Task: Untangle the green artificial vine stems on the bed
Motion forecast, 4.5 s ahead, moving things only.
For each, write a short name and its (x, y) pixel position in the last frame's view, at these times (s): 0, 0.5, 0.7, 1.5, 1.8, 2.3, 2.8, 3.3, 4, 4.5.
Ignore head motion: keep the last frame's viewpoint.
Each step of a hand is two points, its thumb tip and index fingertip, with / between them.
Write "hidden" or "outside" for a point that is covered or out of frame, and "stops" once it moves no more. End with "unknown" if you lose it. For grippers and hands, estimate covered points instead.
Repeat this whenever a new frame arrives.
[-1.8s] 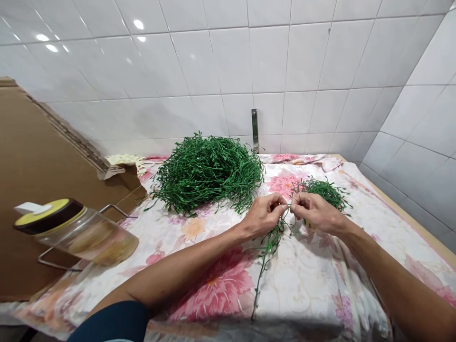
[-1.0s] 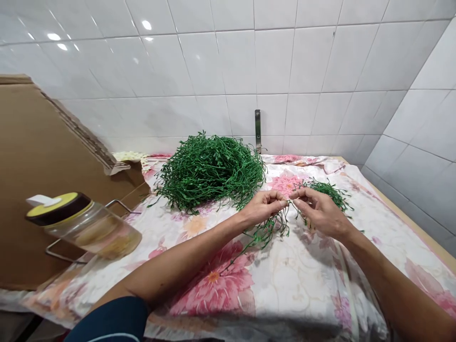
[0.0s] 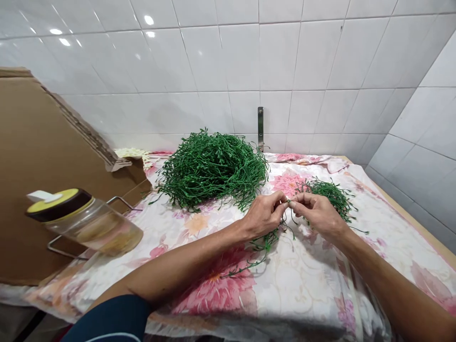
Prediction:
green artificial vine stem: (266, 239) (269, 240) (268, 243) (274, 224) (274, 223) (269, 224) (266, 229) stops
left hand: (287, 205)/(285, 209) (287, 205)/(285, 210) (286, 207)/(286, 210) (290, 204)/(288, 195) (291, 207)/(289, 197) (293, 207)/(285, 208) (291, 210)/(289, 212) (292, 213)/(289, 212) (294, 215)/(287, 214) (295, 215)/(287, 216)
right hand: (289, 203)/(291, 209) (292, 202)/(293, 206) (294, 204)/(292, 208) (315, 187)/(310, 184) (291, 201)/(291, 204) (288, 209)/(294, 209) (292, 206)/(296, 205) (294, 209)/(298, 207) (295, 214)/(297, 220) (298, 214)/(298, 219)

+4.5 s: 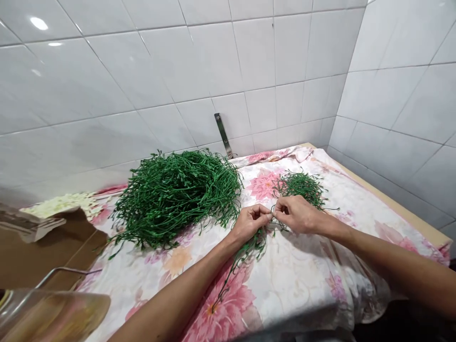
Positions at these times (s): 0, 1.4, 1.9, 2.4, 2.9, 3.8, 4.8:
left hand: (276, 217)/(270, 219) (274, 215)/(270, 221) (276, 216)/(275, 221) (273, 215)/(272, 221) (269, 213)/(270, 217) (265, 206)/(267, 216) (265, 208)/(265, 215)
right hand: (280, 214)/(281, 219) (274, 220)/(281, 224) (280, 215)/(283, 220) (278, 212)/(280, 216) (275, 211)/(278, 216) (273, 213)/(270, 210) (275, 208)/(272, 210)

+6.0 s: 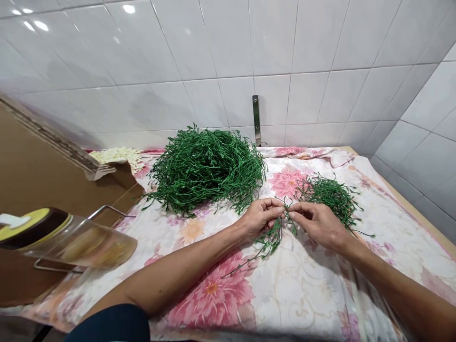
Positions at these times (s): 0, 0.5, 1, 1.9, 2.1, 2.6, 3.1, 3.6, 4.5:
green artificial vine stem: (273, 235) (273, 237) (270, 239) (267, 248) (270, 247) (271, 245) (268, 245) (267, 239) (272, 233)
left hand: (287, 209)/(284, 210) (291, 217)/(287, 214) (292, 216)/(285, 217) (289, 219)/(284, 220) (287, 223)/(285, 222) (290, 220)/(287, 219) (293, 221)/(285, 222) (285, 222)/(281, 220) (292, 211)/(287, 214)
right hand: (291, 214)/(287, 217) (296, 212)/(297, 217) (294, 213)/(292, 219) (290, 216)/(291, 221) (290, 221)/(293, 225) (291, 215)/(292, 221) (291, 214)/(291, 220) (293, 219)/(292, 223) (297, 204)/(297, 203)

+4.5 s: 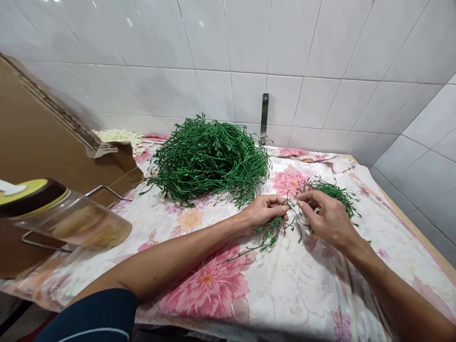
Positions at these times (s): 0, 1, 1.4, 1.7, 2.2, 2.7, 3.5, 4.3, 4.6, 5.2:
green artificial vine stem: (271, 229) (272, 228) (268, 235) (270, 233) (271, 231) (271, 238) (269, 241) (270, 230) stops
left hand: (294, 209)/(288, 212) (292, 207)/(288, 211) (292, 206)/(289, 208) (293, 212)/(289, 212) (294, 207)/(289, 209) (295, 208)/(288, 212) (288, 210)/(285, 214) (286, 200)/(281, 204) (292, 202)/(287, 208) (292, 207)/(285, 209)
right hand: (300, 203)/(299, 203) (295, 206)/(293, 207) (296, 208)/(293, 208) (293, 210)/(291, 210) (294, 209)/(293, 212) (294, 210)/(291, 212) (295, 210)/(295, 215) (317, 192)/(314, 189) (290, 213)/(287, 208) (295, 211)/(295, 213)

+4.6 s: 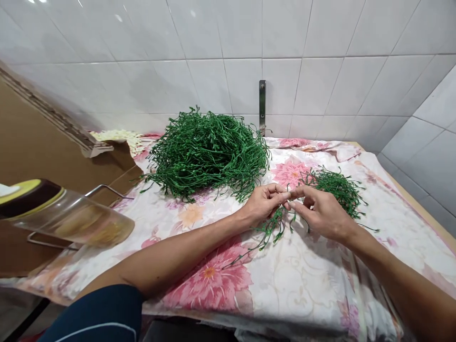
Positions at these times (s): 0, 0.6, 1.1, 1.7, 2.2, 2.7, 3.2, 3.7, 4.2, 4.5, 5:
green artificial vine stem: (272, 224) (271, 225) (268, 229) (268, 231) (265, 228) (265, 227) (266, 231) (266, 242) (265, 211) (271, 210) (272, 215)
small green sprig: hidden (292, 221) (292, 219) (294, 220) (293, 220) (291, 219) (292, 220) (293, 219) (299, 217) (291, 227) (306, 205)
left hand: (293, 192)/(288, 198) (294, 197)/(286, 200) (295, 201)/(284, 205) (295, 200)/(283, 205) (294, 203)/(281, 209) (294, 203)/(286, 209) (295, 200)/(287, 207) (286, 194)/(284, 200) (281, 180)/(279, 186) (279, 178)/(279, 184) (285, 185)/(280, 192)
right hand: (291, 204)/(288, 198) (297, 201)/(297, 203) (295, 202)/(291, 203) (296, 201)/(291, 205) (296, 205)/(289, 204) (294, 204)/(292, 205) (295, 205)/(295, 208) (303, 205)/(303, 208) (339, 174)/(340, 168) (293, 224)/(288, 230) (320, 195)/(322, 203)

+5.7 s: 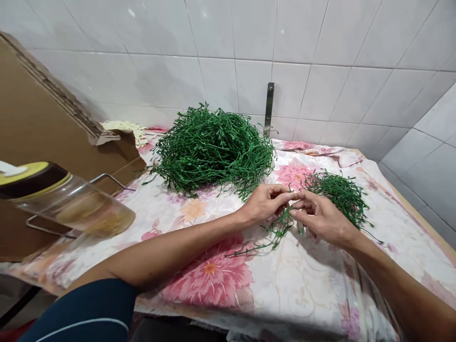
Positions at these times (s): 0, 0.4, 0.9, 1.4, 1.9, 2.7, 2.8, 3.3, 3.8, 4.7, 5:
green artificial vine stem: (280, 225) (283, 223) (285, 216) (292, 220) (289, 216) (289, 219) (289, 220) (286, 219) (285, 225) stops
left hand: (299, 195)/(292, 205) (299, 206)/(295, 202) (296, 197)/(285, 203) (298, 206)/(286, 210) (298, 199)/(285, 203) (298, 201)/(287, 205) (300, 202)/(287, 205) (297, 201)/(287, 207) (301, 209)/(288, 215) (302, 217)/(290, 222) (301, 218)/(291, 220)
right hand: (290, 212)/(288, 203) (294, 206)/(296, 208) (298, 204)/(301, 210) (300, 202)/(299, 206) (302, 198)/(301, 201) (304, 205)/(302, 209) (304, 203)/(301, 207) (305, 203)/(299, 206) (301, 206)/(295, 203) (298, 216)/(306, 224) (300, 216)/(303, 223)

